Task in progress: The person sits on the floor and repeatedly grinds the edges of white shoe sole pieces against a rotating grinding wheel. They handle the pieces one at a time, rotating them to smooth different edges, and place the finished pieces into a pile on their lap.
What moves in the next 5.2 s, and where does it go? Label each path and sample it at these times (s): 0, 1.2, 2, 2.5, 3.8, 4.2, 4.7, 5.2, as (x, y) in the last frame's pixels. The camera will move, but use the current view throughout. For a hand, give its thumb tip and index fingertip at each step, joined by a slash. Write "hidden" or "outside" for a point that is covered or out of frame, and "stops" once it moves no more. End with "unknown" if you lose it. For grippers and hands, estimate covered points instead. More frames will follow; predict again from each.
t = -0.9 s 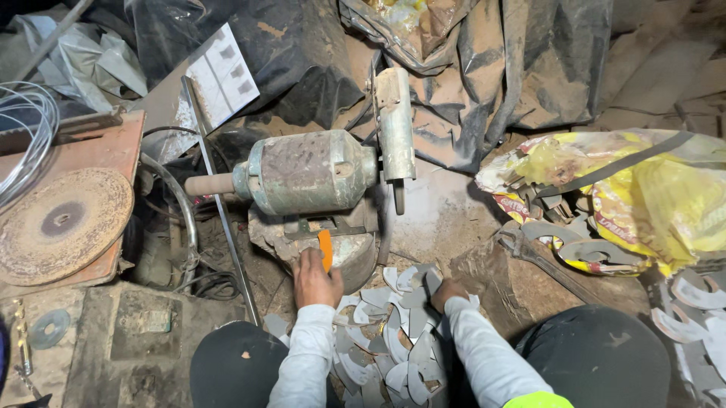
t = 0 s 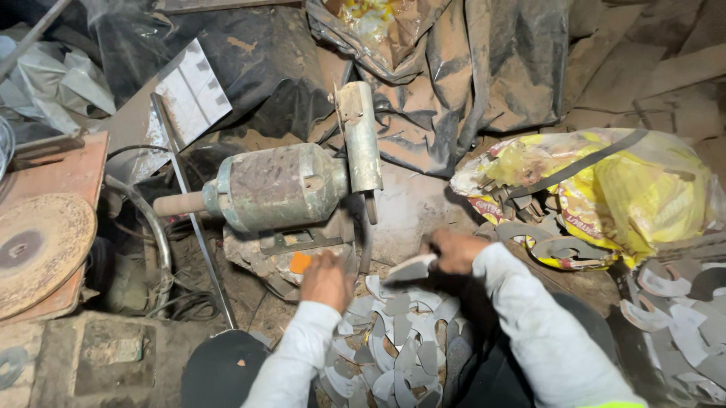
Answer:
white curved sole piece: (411, 266) (389, 221) (384, 233) (391, 233) (388, 231) (385, 233) (399, 259) (391, 231)
left hand: (354, 277)/(345, 258) (398, 257)/(387, 235) (394, 242)/(394, 235) (400, 260)/(392, 244) (398, 256)/(393, 238) (393, 245)/(395, 240) (392, 288)/(404, 287) (401, 269)/(387, 242)
right hand: (427, 268)/(423, 253) (398, 236)/(393, 219) (387, 226)/(386, 210) (393, 239)/(392, 225) (393, 232)/(393, 225) (386, 220)/(387, 214) (417, 248)/(412, 232) (405, 238)/(405, 222)

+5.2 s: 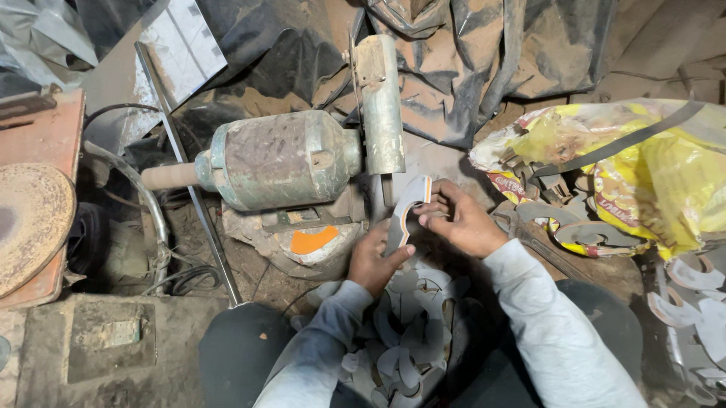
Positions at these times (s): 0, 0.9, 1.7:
right hand: (420, 217)/(421, 198) (408, 218)/(409, 199) (403, 206)/(405, 189)

